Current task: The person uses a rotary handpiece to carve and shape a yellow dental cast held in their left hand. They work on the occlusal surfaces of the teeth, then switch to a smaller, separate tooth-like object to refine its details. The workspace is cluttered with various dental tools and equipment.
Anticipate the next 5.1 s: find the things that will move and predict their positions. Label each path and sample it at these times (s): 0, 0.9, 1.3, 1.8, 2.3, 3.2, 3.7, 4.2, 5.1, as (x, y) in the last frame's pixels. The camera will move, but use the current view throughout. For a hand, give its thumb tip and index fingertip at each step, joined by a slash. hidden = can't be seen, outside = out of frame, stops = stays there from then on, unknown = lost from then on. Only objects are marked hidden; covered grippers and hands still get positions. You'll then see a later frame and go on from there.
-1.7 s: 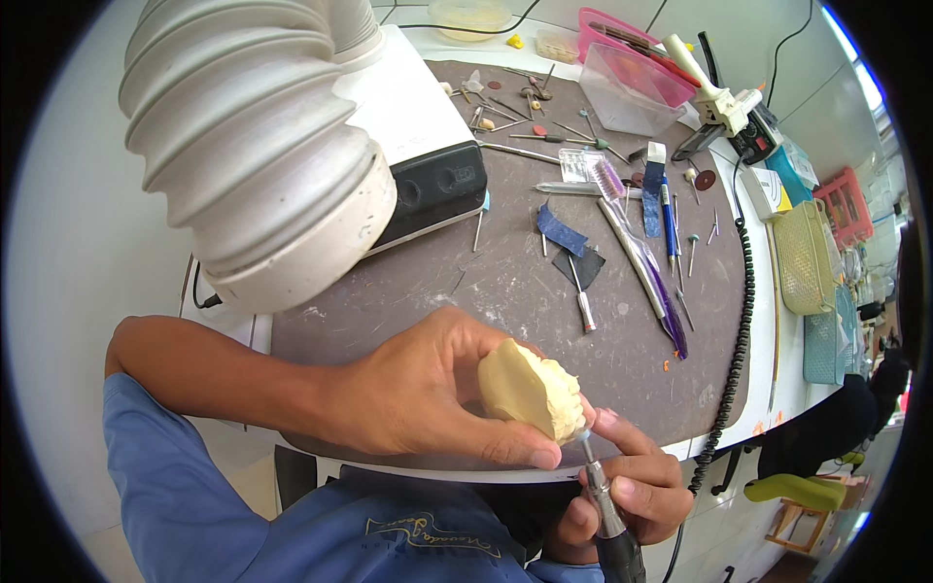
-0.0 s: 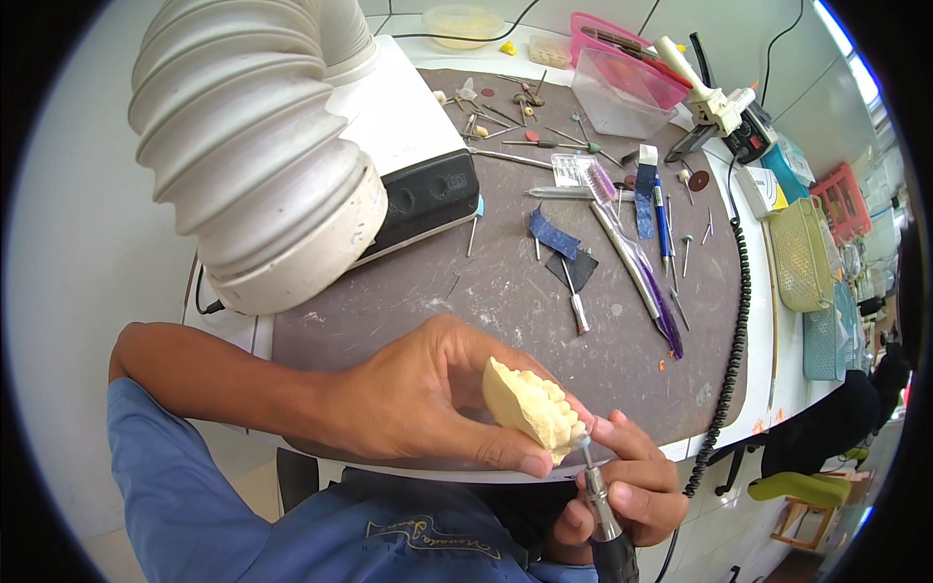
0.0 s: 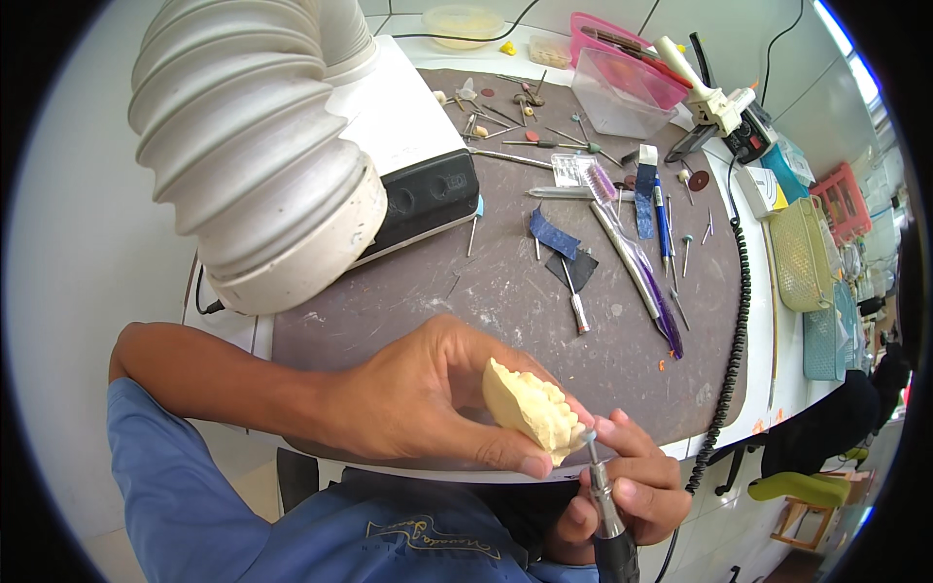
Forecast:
black and silver rotary handpiece: (611, 531) (612, 533) (608, 535) (615, 530) (606, 527) (637, 492) (633, 528) (620, 524) (614, 523)
right hand: (554, 509)/(619, 480) (557, 509)/(623, 483) (552, 510)/(617, 485) (553, 498)/(628, 477) (540, 497)/(616, 468) (565, 437)/(633, 411) (589, 500)/(643, 460) (565, 500)/(636, 472) (553, 498)/(630, 474)

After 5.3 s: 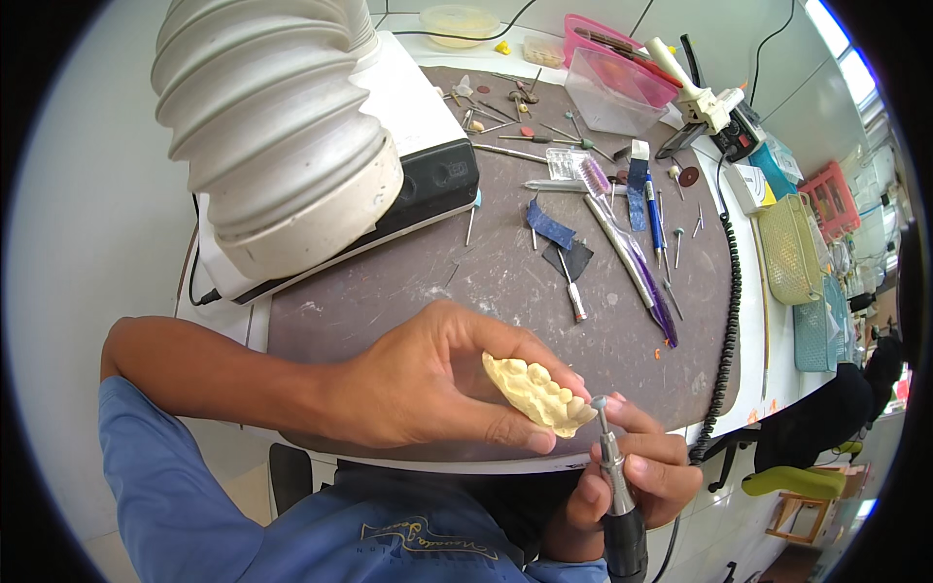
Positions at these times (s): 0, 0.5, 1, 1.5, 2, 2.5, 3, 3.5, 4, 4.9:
yellow dental cast: (536, 395) (533, 395) (529, 410) (525, 410) (527, 406) (529, 399) (528, 405) (533, 400) stops
black and silver rotary handpiece: (621, 506) (606, 510) (641, 507) (629, 515) (625, 517) (621, 507) (638, 488) (662, 485) stops
left hand: (534, 452)/(579, 399) (533, 453)/(578, 397) (526, 472)/(576, 421) (527, 476)/(576, 424) (525, 467)/(575, 417) (527, 460)/(569, 410) (526, 462)/(567, 416) (530, 454)/(556, 396) stops
right hand: (555, 485)/(634, 457) (548, 485)/(621, 459) (589, 485)/(655, 452) (570, 522)/(630, 473) (571, 501)/(634, 469) (559, 488)/(631, 461) (567, 451)/(633, 421) (628, 473)/(652, 419) (631, 465)/(652, 424) (627, 475)/(649, 427)

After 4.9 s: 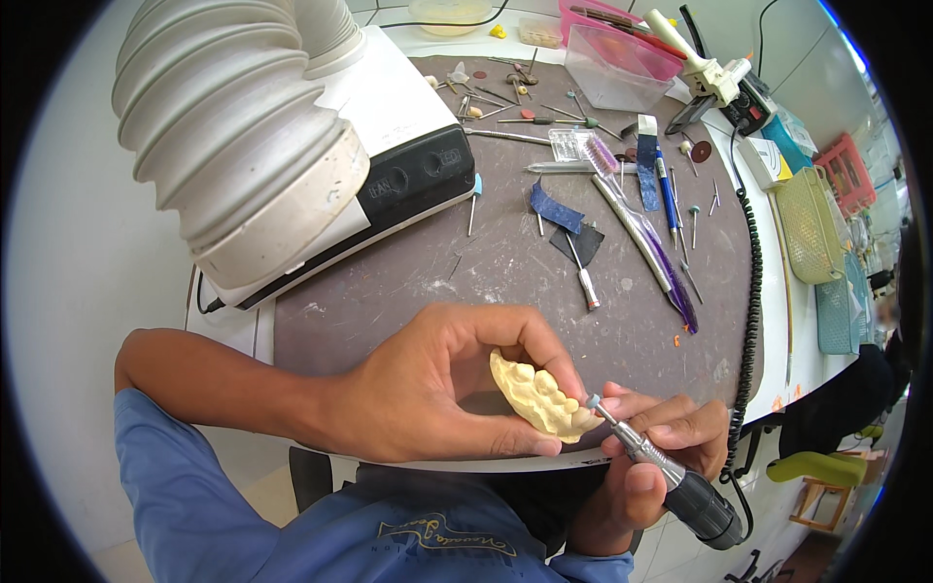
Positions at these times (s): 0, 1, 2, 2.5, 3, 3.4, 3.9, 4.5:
yellow dental cast: (542, 398) (546, 406) (546, 423) (546, 425) (545, 426) (545, 427) (545, 429) (540, 412)
black and silver rotary handpiece: (676, 481) (687, 477) (690, 470) (693, 464) (694, 461) (694, 462) (695, 462) (707, 464)
left hand: (540, 456)/(566, 399) (544, 469)/(575, 407) (535, 486)/(568, 411) (536, 489)/(571, 416) unknown
right hand: (642, 478)/(668, 424) (664, 475)/(672, 423) (672, 473)/(669, 431) (672, 465)/(669, 426) (669, 462)/(666, 428) (671, 461)/(666, 426) (670, 463)/(669, 425) (690, 454)/(692, 402)

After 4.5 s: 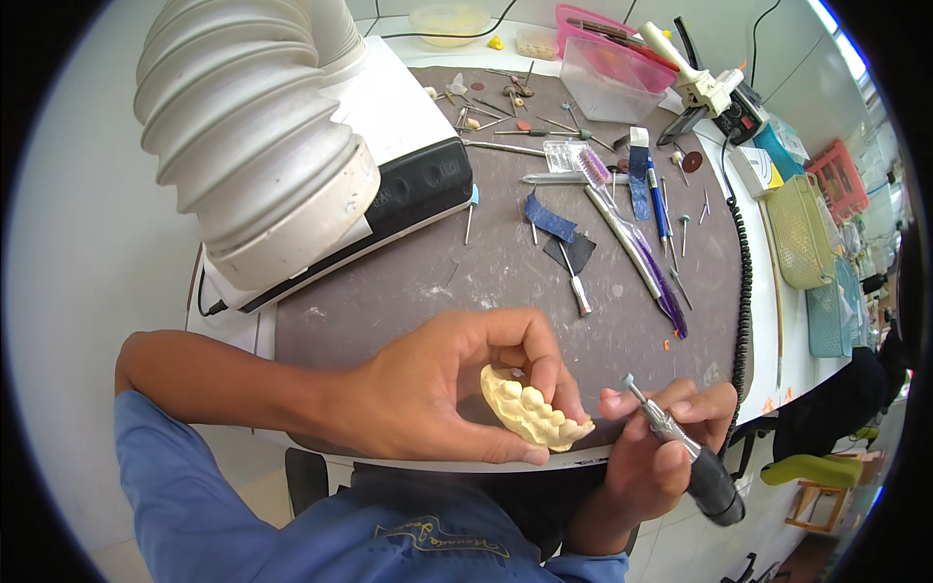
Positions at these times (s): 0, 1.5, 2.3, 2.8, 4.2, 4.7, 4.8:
black and silver rotary handpiece: (695, 461) (643, 463) (626, 514) (624, 513) (627, 516) (625, 517) (633, 513)
left hand: (531, 463)/(542, 401) (549, 450)/(582, 398) (550, 460)/(588, 405) unknown
right hand: (678, 450)/(680, 402) (568, 433)/(626, 378) (582, 486)/(645, 458) (574, 495)/(637, 460) (577, 499)/(639, 464) (578, 498)/(640, 462) (588, 495)/(650, 457)

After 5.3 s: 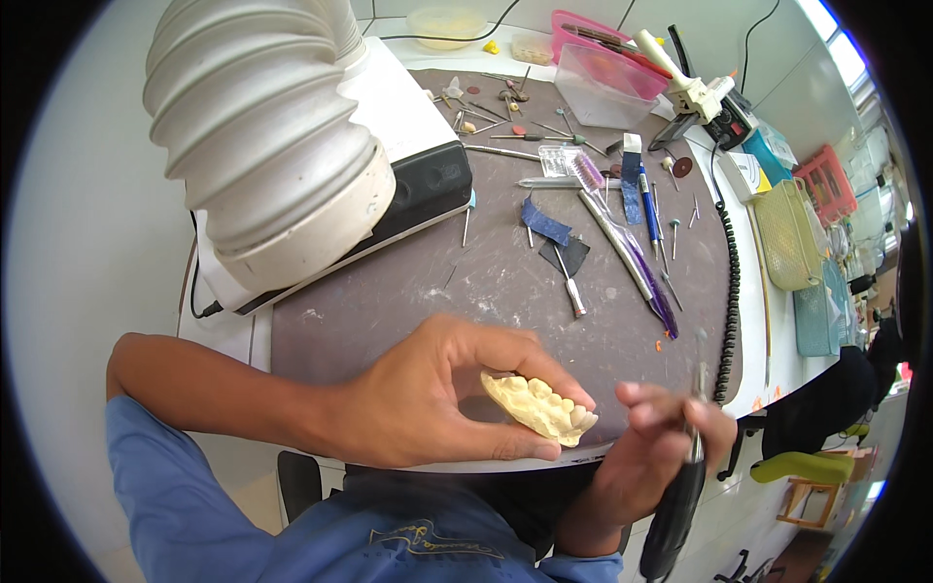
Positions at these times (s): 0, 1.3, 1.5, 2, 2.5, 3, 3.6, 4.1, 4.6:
yellow dental cast: (539, 408) (559, 357) (553, 351) (543, 355) (552, 382) (550, 332) (551, 372) (553, 382) (555, 384)
black and silver rotary handpiece: (682, 484) (649, 426) (644, 429) (645, 428) (645, 444) (631, 460) stops
left hand: (541, 458)/(584, 404) (538, 416)/(554, 352) (539, 413)/(543, 347) (530, 418)/(551, 349) (537, 395)/(574, 339) (530, 332)/(550, 302) (540, 402)/(571, 339) (523, 395)/(575, 341) (523, 395)/(573, 342)
right hand: (659, 475)/(689, 396) (585, 364)/(630, 305) (574, 374)/(624, 314) (561, 389)/(617, 324) (558, 412)/(630, 351) (564, 407)/(642, 365) (579, 400)/(641, 365) (572, 411)/(641, 368) (572, 413)/(642, 377)

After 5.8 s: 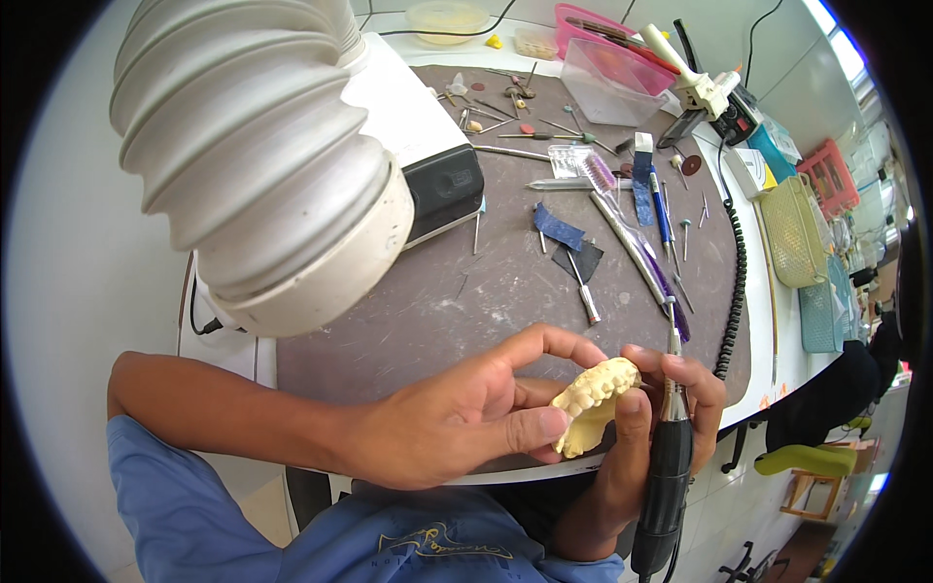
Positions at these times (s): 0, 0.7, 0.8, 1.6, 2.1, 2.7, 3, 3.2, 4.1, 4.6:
yellow dental cast: (592, 404) (580, 388) (580, 389) (579, 390) (570, 385) (572, 385) (573, 388) (575, 389) (545, 401) (538, 401)
black and silver rotary handpiece: (669, 455) (672, 487) (672, 487) (668, 486) (632, 500) (630, 501) (633, 496) (634, 500) (652, 494) (636, 508)
left hand: (572, 418)/(603, 367) (558, 347)/(598, 342) (559, 345)/(598, 343) (567, 365)/(596, 338) (565, 422)/(591, 333) (570, 422)/(588, 336) (573, 424)/(589, 337) (571, 428)/(591, 338) (556, 459)/(579, 402) (557, 459)/(573, 416)
right hand: (626, 389)/(672, 360) (653, 458)/(676, 409) (653, 456)/(676, 408) (645, 462)/(671, 420) (601, 494)/(657, 460) (585, 500)/(643, 459) (590, 495)/(646, 456) (593, 501)/(649, 457) (593, 478)/(653, 441) (588, 512)/(644, 469)

